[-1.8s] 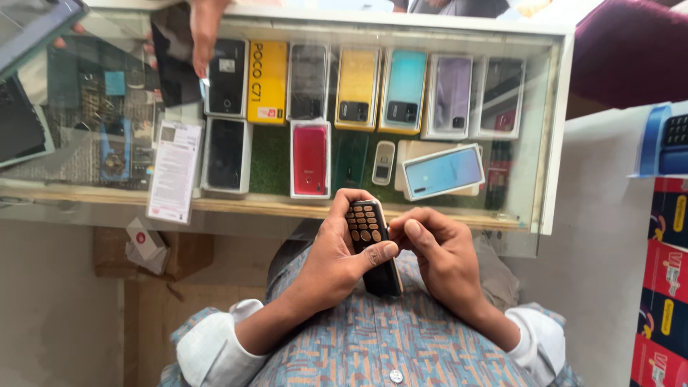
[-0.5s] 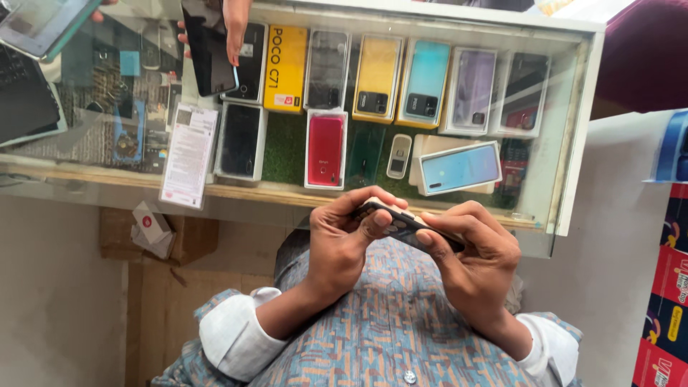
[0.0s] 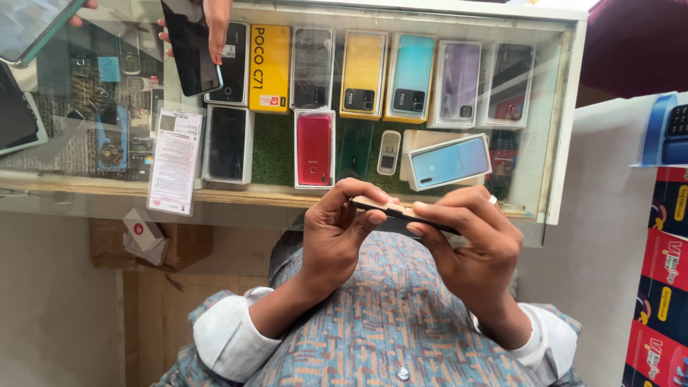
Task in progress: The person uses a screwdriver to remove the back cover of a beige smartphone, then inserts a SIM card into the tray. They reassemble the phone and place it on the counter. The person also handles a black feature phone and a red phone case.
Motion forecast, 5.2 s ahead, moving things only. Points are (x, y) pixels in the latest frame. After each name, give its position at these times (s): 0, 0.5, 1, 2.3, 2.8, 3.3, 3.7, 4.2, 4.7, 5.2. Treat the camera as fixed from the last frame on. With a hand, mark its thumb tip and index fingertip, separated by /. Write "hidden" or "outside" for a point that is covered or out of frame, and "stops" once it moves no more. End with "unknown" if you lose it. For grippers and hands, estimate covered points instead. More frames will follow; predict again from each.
beige and black keypad phone: (404, 216) (399, 200) (397, 199) (397, 210) (324, 216) (336, 288) outside outside outside outside
left hand: (384, 216)/(383, 196) (369, 195)/(372, 182) (382, 198)/(390, 180) (392, 233)/(368, 171) (296, 228)/(297, 205) (310, 309)/(327, 287) outside outside outside outside
right hand: (410, 223)/(424, 204) (430, 216)/(440, 194) (441, 192)/(448, 163) (408, 205)/(408, 175) (353, 215)/(356, 199) (359, 293)/(365, 283) outside outside outside outside

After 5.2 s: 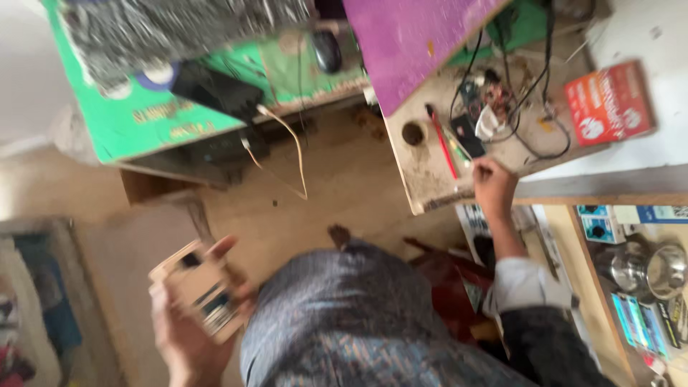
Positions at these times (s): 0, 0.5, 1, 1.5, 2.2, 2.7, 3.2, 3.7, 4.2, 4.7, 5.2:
beige and black keypad phone: (201, 292) (311, 284) (331, 280) (350, 267) (329, 249) (236, 289) (236, 275) (325, 262) (357, 291) (365, 272) (349, 258)
black phone back cover holding a red SIM card and screws: (467, 134) (467, 134) (476, 147) (475, 165) (384, 222) (286, 271) (287, 252) (349, 228) (374, 251) (383, 233) (374, 219)
left hand: (150, 289)/(202, 250) (277, 273)/(320, 248) (298, 265)/(338, 245) (349, 254)/(361, 237) (339, 234)/(344, 231) (270, 278)/(270, 276) (262, 264)/(261, 258) (334, 243)/(325, 241) (364, 266)/(352, 265) (371, 251)/(355, 250) (357, 239)/(338, 240)
right hand: (471, 154)/(473, 151) (481, 143)/(487, 137) (489, 145)/(495, 140) (490, 158)/(495, 156) (418, 212)/(420, 206) (315, 253)/(318, 246) (472, 125)/(471, 124) outside outside outside outside

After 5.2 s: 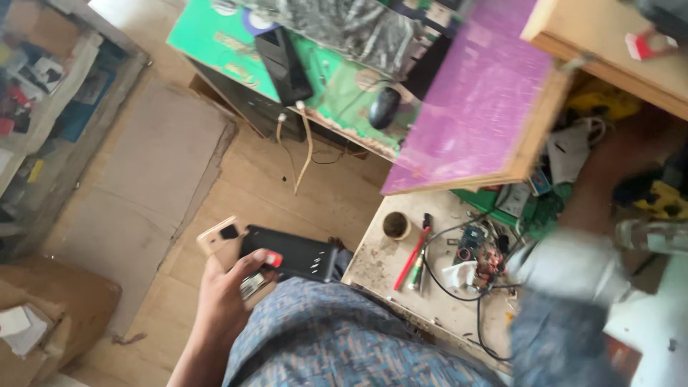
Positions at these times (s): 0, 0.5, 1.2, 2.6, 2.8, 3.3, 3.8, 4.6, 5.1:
beige and black keypad phone: (237, 261) (173, 231) outside outside outside outside outside outside outside
black phone back cover holding a red SIM card and screws: (288, 254) (228, 218) (26, 202) outside outside outside outside outside outside
left hand: (256, 254)/(247, 241) (194, 219)/(197, 220) outside outside outside outside outside outside outside
right hand: (663, 81)/(668, 68) (297, 222)/(298, 218) (30, 161)/(48, 183) outside outside outside outside outside outside

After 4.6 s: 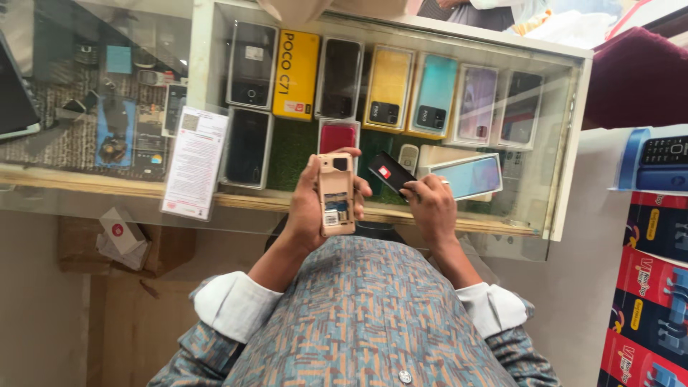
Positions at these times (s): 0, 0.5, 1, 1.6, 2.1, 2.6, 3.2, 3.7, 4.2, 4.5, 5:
beige and black keypad phone: (337, 193) (336, 205) (340, 200) (400, 220) (408, 236) (383, 235) (350, 234) (358, 274) outside outside outside
left hand: (309, 153)/(356, 153) (312, 158)/(364, 165) (319, 154)/(369, 163) (382, 163)/(437, 176) (391, 186)/(436, 193) (364, 182)/(410, 191) (344, 177)/(389, 196) (363, 217)/(406, 253) (330, 361)/outside outside outside
right hand: (399, 185)/(403, 179) (408, 181)/(411, 178) (406, 174)/(415, 175) (451, 182)/(451, 182) (440, 200)/(444, 197) (416, 198)/(417, 190) (393, 204)/(385, 199) (429, 282)/(421, 282) outside outside outside

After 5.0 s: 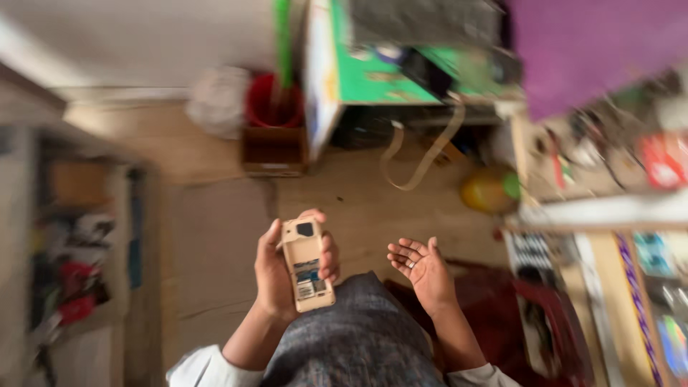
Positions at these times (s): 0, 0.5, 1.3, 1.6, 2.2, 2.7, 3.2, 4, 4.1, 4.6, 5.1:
beige and black keypad phone: (307, 263) (471, 216) (504, 189) (458, 196) (240, 333) outside outside outside outside outside outside
green and yellow screwdriver: hidden (582, 165) (595, 167) (524, 152) (253, 278) (54, 345) outside outside outside outside outside
left hand: (275, 220)/(319, 223) (453, 175)/(487, 185) (474, 156)/(504, 154) (419, 169)/(455, 157) (179, 343)/(216, 292) outside/(60, 366) outside outside outside outside outside
right hand: (433, 238)/(401, 242) (549, 210)/(543, 215) (591, 172)/(591, 172) (535, 162)/(525, 151) (265, 271)/(252, 260) (63, 333)/(53, 328) outside outside outside outside outside

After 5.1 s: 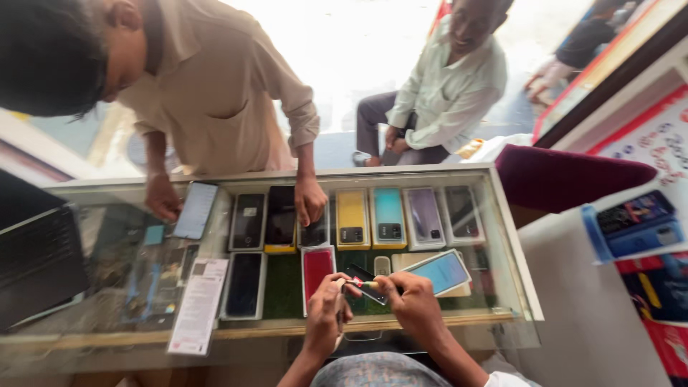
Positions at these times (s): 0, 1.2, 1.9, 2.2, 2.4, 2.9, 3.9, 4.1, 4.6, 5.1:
beige and black keypad phone: (339, 312) (337, 320) (342, 302) (348, 299) (348, 300) (355, 304) (388, 329) (384, 327) (372, 325) (345, 290)
green and yellow screwdriver: (372, 285) (391, 284) (386, 286) (385, 287) (384, 277) (402, 263) (420, 276) (416, 276) (412, 268) (389, 294)
left hand: (331, 281)/(350, 279) (306, 289)/(338, 283) (319, 266)/(348, 266) (326, 262)/(354, 264) (330, 263)/(356, 264) (339, 263)/(370, 262) (356, 269)/(417, 268) (354, 273)/(414, 269) (387, 294)/(395, 257) (354, 270)/(367, 266)
right hand: (378, 282)/(381, 281) (385, 288)/(389, 284) (378, 281)/(383, 277) (380, 283)/(381, 276) (377, 274)/(380, 269) (389, 264)/(385, 271) (404, 287)/(403, 288) (399, 285)/(399, 285) (393, 276)/(390, 276) (396, 301)/(396, 284)

